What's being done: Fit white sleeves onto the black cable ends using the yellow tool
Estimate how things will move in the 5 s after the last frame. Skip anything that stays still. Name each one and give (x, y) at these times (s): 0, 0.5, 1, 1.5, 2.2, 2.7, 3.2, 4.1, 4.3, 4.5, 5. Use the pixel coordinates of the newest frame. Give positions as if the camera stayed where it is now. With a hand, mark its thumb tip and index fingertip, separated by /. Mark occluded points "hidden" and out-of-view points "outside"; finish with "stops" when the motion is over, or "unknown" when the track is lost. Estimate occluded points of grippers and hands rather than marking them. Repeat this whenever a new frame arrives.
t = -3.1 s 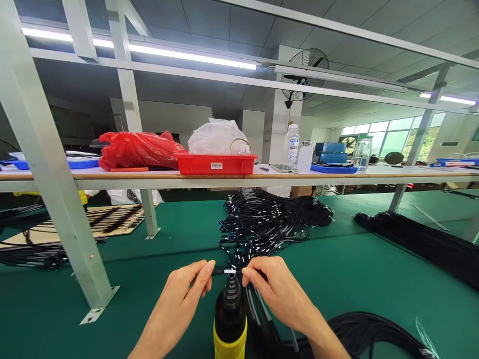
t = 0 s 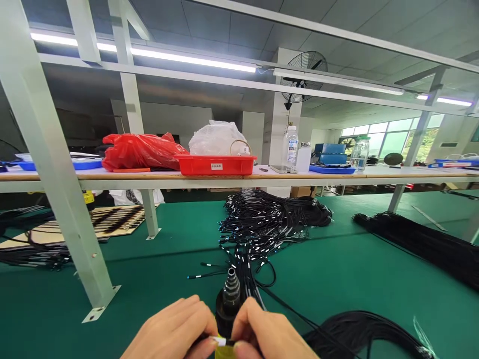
black cable with white sleeve: (223, 342) (234, 315) (231, 316) (231, 299) (231, 269) (230, 267) (230, 268) (230, 267) (229, 270) (229, 270) (231, 267)
right hand: (232, 355)/(234, 347) (250, 310)/(256, 315) (247, 312)/(260, 314) (247, 293)/(256, 302) (244, 267)/(251, 270) (245, 262)/(245, 273) (245, 266)/(242, 273) (246, 267)/(246, 275) (245, 266)/(246, 277) (244, 267)/(243, 282) (245, 267)/(247, 277)

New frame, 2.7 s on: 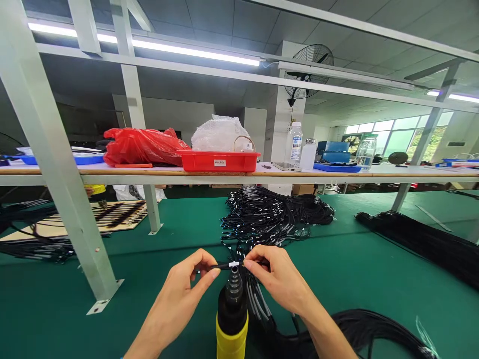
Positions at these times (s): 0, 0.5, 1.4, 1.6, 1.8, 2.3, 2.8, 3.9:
left hand: (221, 264)/(215, 276) (222, 263)/(212, 285) (220, 262)/(214, 281) (218, 259)/(211, 290) (218, 258)/(207, 288) (219, 258)/(213, 283) (222, 261)/(215, 280) (220, 264)/(215, 277)

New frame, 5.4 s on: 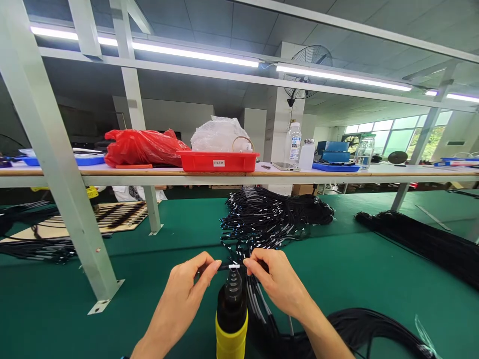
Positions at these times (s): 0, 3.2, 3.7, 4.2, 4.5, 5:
black cable with white sleeve: hidden (227, 317) (233, 281) (234, 267) stops
right hand: (246, 258)/(252, 279) (251, 321)/(249, 328) (249, 275)/(255, 284) (247, 264)/(254, 272) (246, 262)/(253, 268) (246, 261)/(251, 267)

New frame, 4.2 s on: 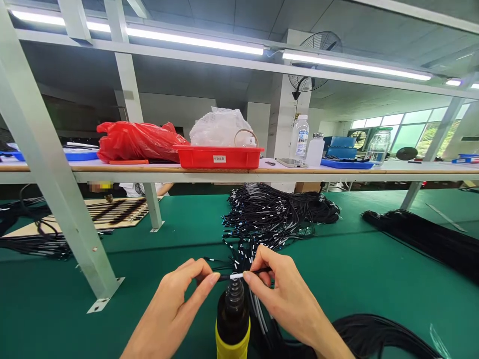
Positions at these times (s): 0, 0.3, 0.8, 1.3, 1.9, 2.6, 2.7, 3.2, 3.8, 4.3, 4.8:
left hand: (219, 271)/(208, 296) (221, 267)/(212, 286) (220, 268)/(214, 279) (218, 263)/(209, 293) (222, 270)/(216, 283) (218, 266)/(213, 279) (217, 266)/(213, 279) (216, 262)/(209, 291) (221, 266)/(218, 273) (217, 266)/(207, 295) (220, 270)/(216, 280)
right hand: (250, 274)/(258, 282) (249, 271)/(256, 278) (249, 269)/(254, 276) (249, 270)/(248, 286) (252, 271)/(248, 282) (250, 272)/(247, 279) (250, 273)/(247, 280) (249, 270)/(251, 288) (251, 273)/(254, 283) (249, 269)/(247, 288) (250, 268)/(249, 280)

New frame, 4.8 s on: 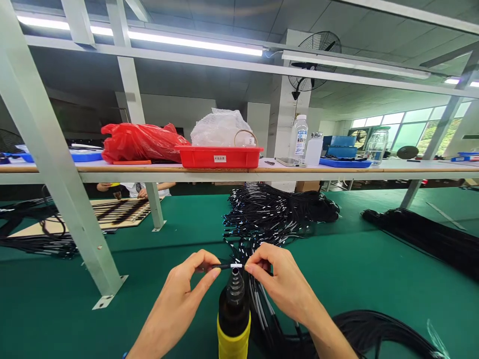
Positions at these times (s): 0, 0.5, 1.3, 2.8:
left hand: (222, 264)/(218, 275) (220, 261)/(212, 287) (221, 261)/(220, 268) (219, 265)/(210, 290)
right hand: (250, 263)/(250, 274) (249, 261)/(251, 280) (248, 265)/(253, 282) (249, 261)/(254, 288)

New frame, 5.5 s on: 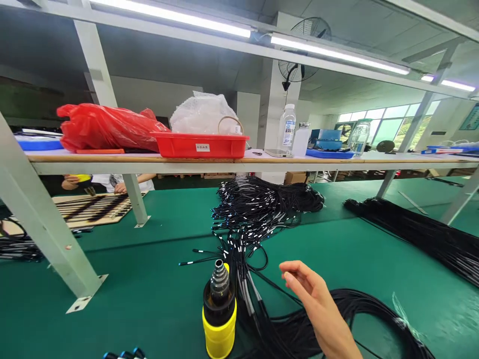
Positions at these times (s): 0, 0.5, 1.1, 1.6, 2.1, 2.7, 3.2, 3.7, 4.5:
black cable with white sleeve: hidden (212, 318) (220, 275) (218, 266) (218, 263) stops
right hand: (285, 271)/(280, 269) (220, 323)/(221, 325) (236, 273)/(237, 285) (233, 263)/(237, 275) (233, 260)/(233, 270) (233, 260)/(232, 268) stops

